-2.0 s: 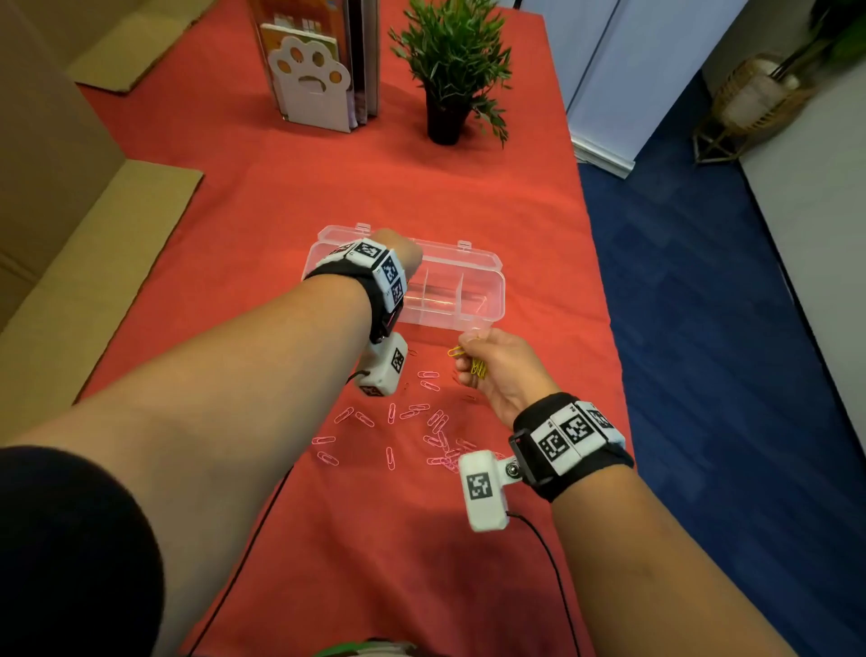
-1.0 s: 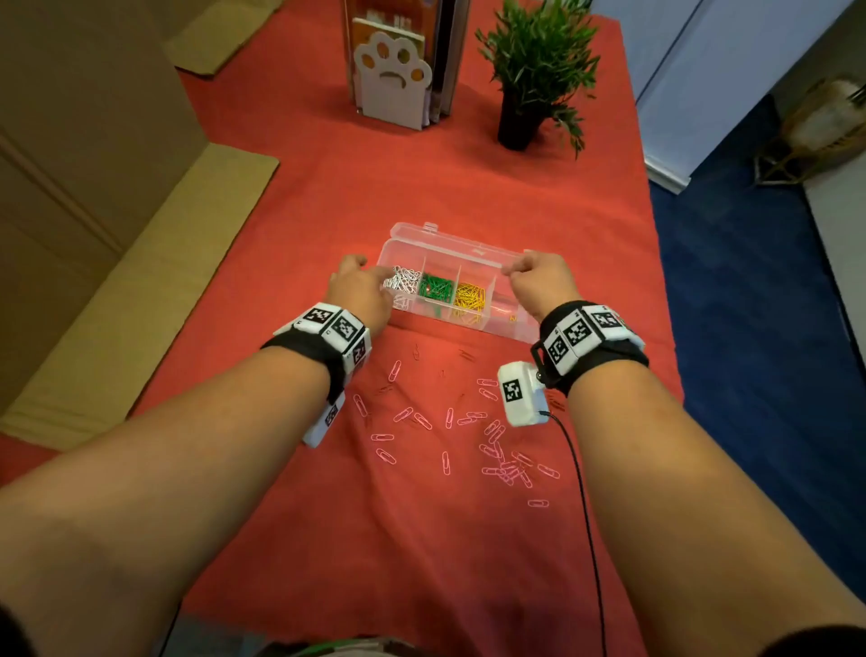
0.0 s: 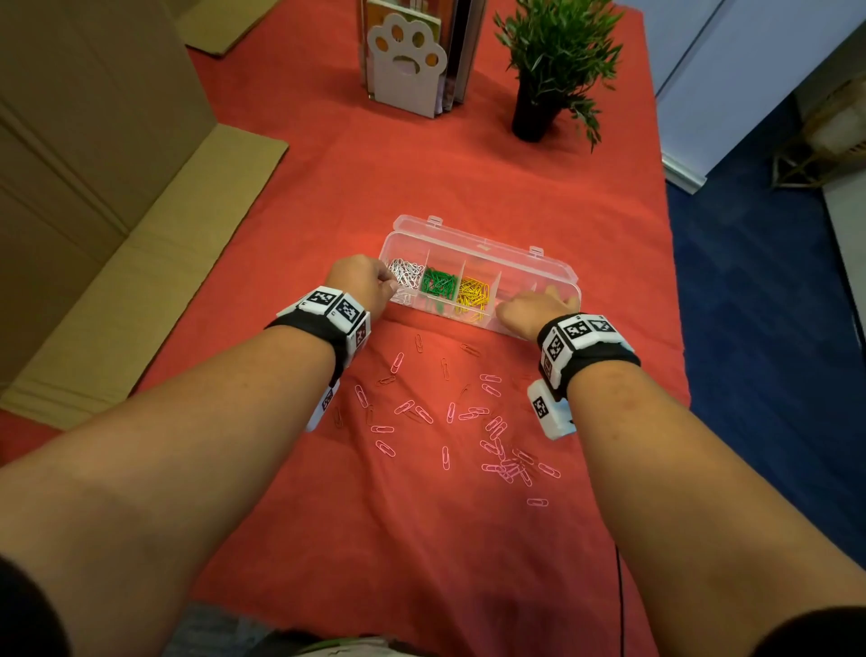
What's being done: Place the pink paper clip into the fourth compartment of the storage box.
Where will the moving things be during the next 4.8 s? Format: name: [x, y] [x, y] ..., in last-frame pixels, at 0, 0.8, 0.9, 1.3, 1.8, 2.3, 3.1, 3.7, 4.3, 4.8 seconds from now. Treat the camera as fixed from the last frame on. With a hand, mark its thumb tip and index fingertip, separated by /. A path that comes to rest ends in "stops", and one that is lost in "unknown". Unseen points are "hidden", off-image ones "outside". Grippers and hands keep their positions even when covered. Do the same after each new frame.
bunch of pink paper clips: hidden hidden hidden hidden hidden hidden [522, 504] [515, 471] hidden hidden
left hand: [396, 278]/[394, 280] [390, 287]/[392, 261] [394, 303]/[392, 277] [439, 454]/[447, 449] [448, 462]/[452, 457] [456, 440]/[472, 448] [473, 465]/[485, 466] [440, 418]/[441, 424] [409, 413]/[403, 416] [389, 455]/[389, 445]
right hand: [512, 314]/[507, 323] [508, 266]/[491, 259] [518, 281]/[500, 279] [548, 454]/[535, 460] [514, 502]/[505, 494] [546, 480]/[551, 473] [534, 513]/[526, 494] [517, 476]/[506, 467] [490, 415]/[484, 418] [477, 418]/[469, 405]

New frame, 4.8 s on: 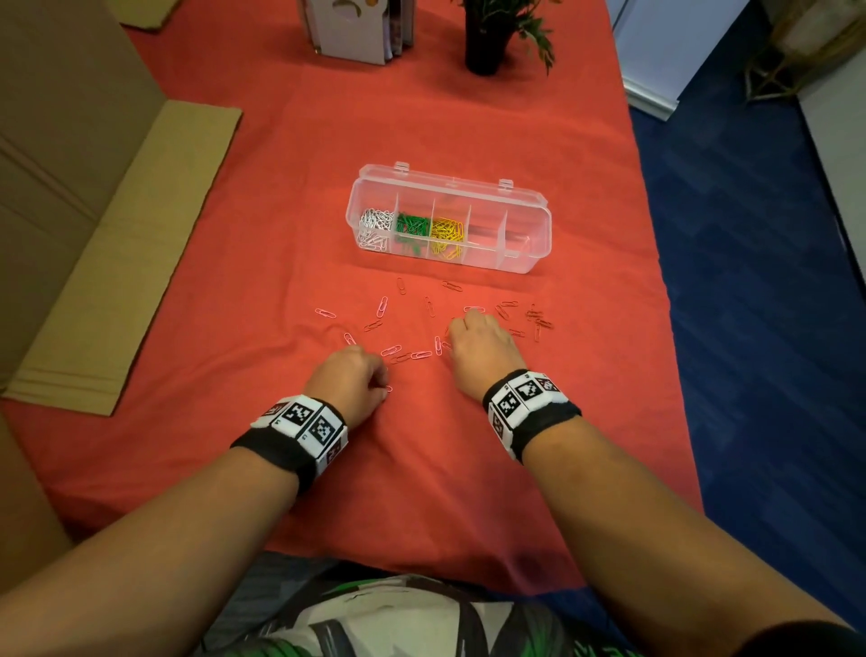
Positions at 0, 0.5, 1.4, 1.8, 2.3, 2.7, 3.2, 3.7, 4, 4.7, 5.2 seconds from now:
bunch of pink paper clips: hidden [365, 364] [364, 347] [363, 340] hidden hidden hidden hidden [368, 313] [383, 327] [392, 336]
bunch of pink paper clips: hidden hidden hidden [462, 334] hidden hidden hidden [433, 317] [490, 315] [508, 320] [520, 324]
left hand: [386, 390]/[385, 382] [376, 353]/[374, 356] [389, 345]/[385, 343] [346, 331]/[362, 328] [331, 320]/[339, 302] [326, 305]/[324, 312] [346, 336]/[350, 330] [344, 308]/[344, 323] [359, 304]/[373, 310] [384, 362]/[381, 365] [389, 315]/[402, 319]
right hand: [464, 345]/[456, 335] [457, 329]/[444, 329] [450, 354]/[438, 344] [457, 328]/[442, 319] [395, 308]/[400, 312] [389, 301]/[391, 286] [396, 303]/[393, 288] [434, 307]/[429, 305] [485, 305]/[470, 289] [484, 321]/[478, 305] [516, 308]/[504, 299]

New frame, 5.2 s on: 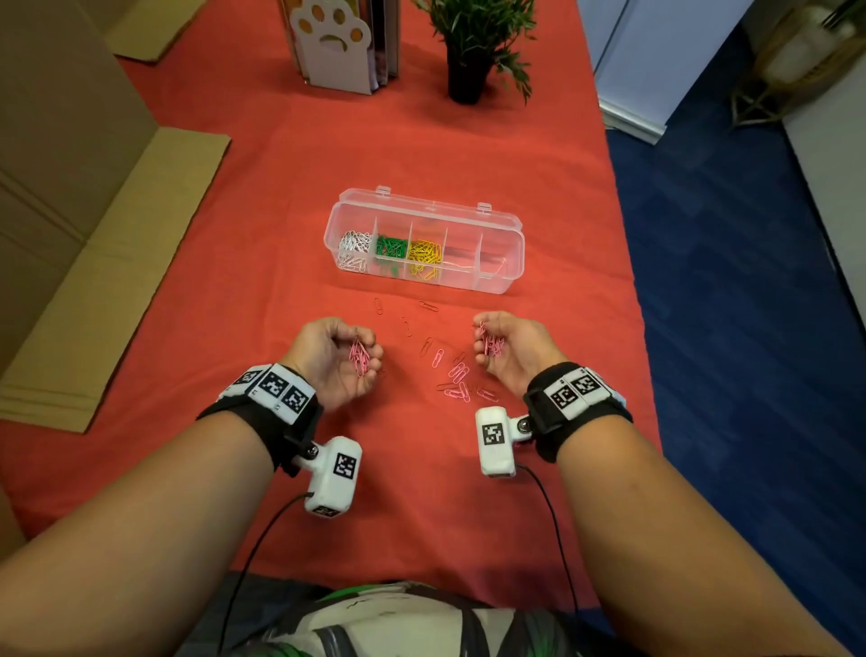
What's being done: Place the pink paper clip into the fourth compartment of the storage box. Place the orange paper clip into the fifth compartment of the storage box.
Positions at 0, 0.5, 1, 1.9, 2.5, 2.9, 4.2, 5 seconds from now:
bunch of pink paper clips: [360, 356] hidden hidden hidden hidden [448, 303] hidden hidden
bunch of pink paper clips: [490, 344] hidden hidden hidden [528, 352] [515, 325] hidden hidden
left hand: [358, 336]/[370, 340] [442, 354]/[431, 352] [418, 353]/[412, 360] [450, 348]/[462, 354] [461, 362]/[458, 366] [454, 278]/[461, 279] [451, 385]/[454, 378] [454, 380]/[473, 377]
right hand: [486, 329]/[473, 320] [476, 374]/[473, 384] [463, 371]/[453, 360] [500, 359]/[493, 350] [519, 331]/[507, 330] [512, 316]/[501, 298] [523, 384]/[509, 391] [527, 419]/[509, 420]

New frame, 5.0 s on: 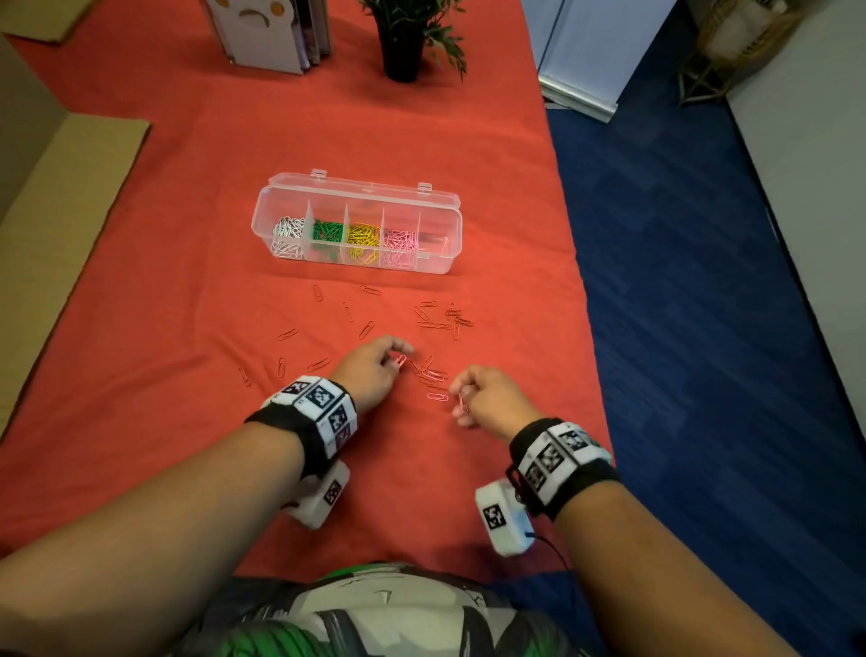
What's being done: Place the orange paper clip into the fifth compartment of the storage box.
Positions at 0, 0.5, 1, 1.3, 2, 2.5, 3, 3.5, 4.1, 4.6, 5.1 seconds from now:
small bunch of pink paper clips: [399, 360] hidden hidden hidden [379, 335] hidden hidden hidden hidden hidden hidden
left hand: [395, 362]/[414, 358] [422, 378]/[431, 375] [413, 376]/[418, 359] [410, 373]/[401, 371] [376, 324]/[397, 322] [395, 212]/[410, 209] [281, 335]/[281, 318] [241, 345]/[250, 330] [280, 370]/[275, 362] [279, 365]/[284, 362] [265, 327]/[282, 323]
right hand: [471, 396]/[451, 398] [462, 377]/[438, 370] [435, 389]/[437, 385] [454, 393]/[444, 386] [450, 385]/[450, 378] [459, 356]/[441, 356] [431, 235]/[411, 225] [414, 208]/[383, 175] [333, 352]/[332, 350] [336, 362]/[328, 352] [334, 374]/[328, 367]

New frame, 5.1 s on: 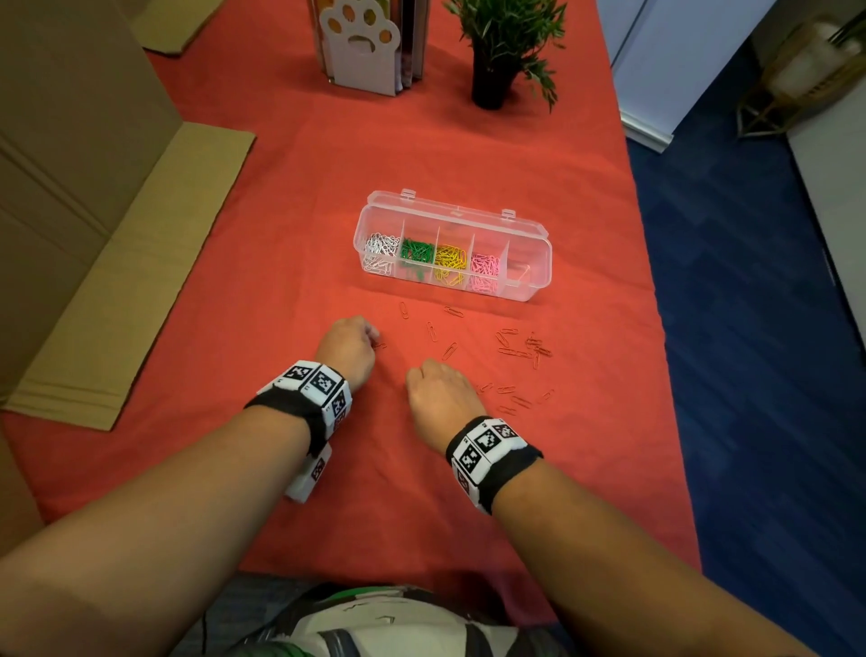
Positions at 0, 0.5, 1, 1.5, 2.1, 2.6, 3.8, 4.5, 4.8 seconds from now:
left hand: [359, 341]/[372, 338] [373, 341]/[376, 335] [399, 299]/[408, 300] [400, 307]/[409, 300] [425, 313]/[432, 300] [440, 319]/[418, 316] [495, 386]/[483, 375] [464, 356]/[481, 348] [464, 371]/[487, 362]
right hand: [425, 394]/[417, 385] [449, 344]/[463, 332] [463, 339]/[451, 342] [459, 318]/[460, 303] [542, 323]/[539, 324] [507, 347]/[514, 326] [558, 332]/[554, 340] [558, 358]/[558, 356] [548, 355]/[542, 361]

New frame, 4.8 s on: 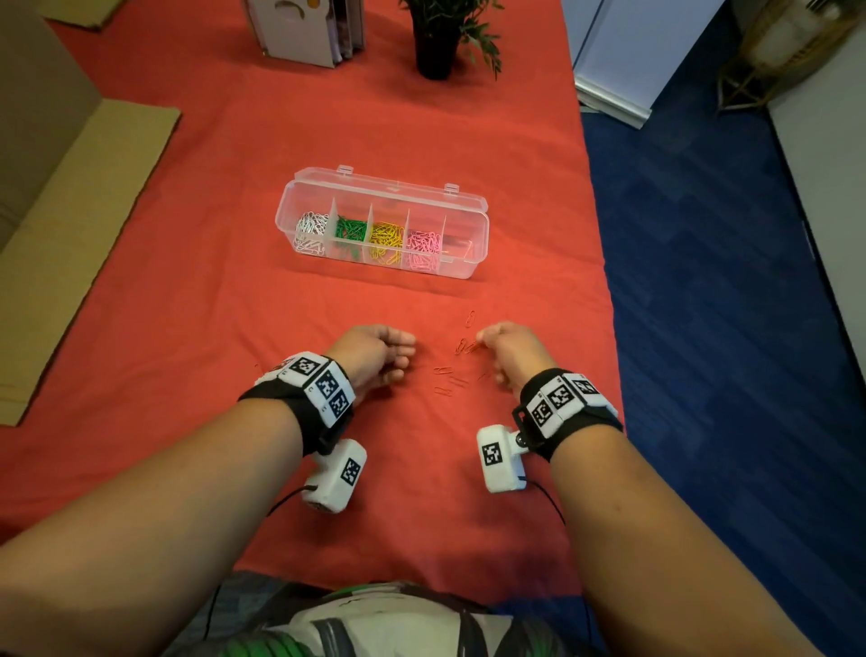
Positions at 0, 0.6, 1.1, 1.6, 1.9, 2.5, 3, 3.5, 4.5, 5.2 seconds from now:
bunch of orange paper clips: [495, 350] [504, 354] [512, 358] hidden hidden hidden hidden [453, 366] hidden [509, 349]
left hand: [394, 352]/[414, 341] [406, 366]/[396, 370] [425, 342]/[435, 345] [447, 366]/[441, 359] [433, 353]/[433, 369] [320, 350]/[311, 355] [273, 378]/[250, 373] [243, 371]/[223, 372] [400, 347]/[391, 363] [439, 368]/[440, 373]
right hand: [484, 333]/[476, 339] [459, 343]/[458, 357] [499, 330]/[497, 337] [489, 366]/[503, 375] [490, 366]/[502, 377] [478, 365]/[487, 358] [469, 342]/[459, 351] [453, 332]/[431, 339] [485, 377]/[498, 363] [491, 326]/[492, 329]

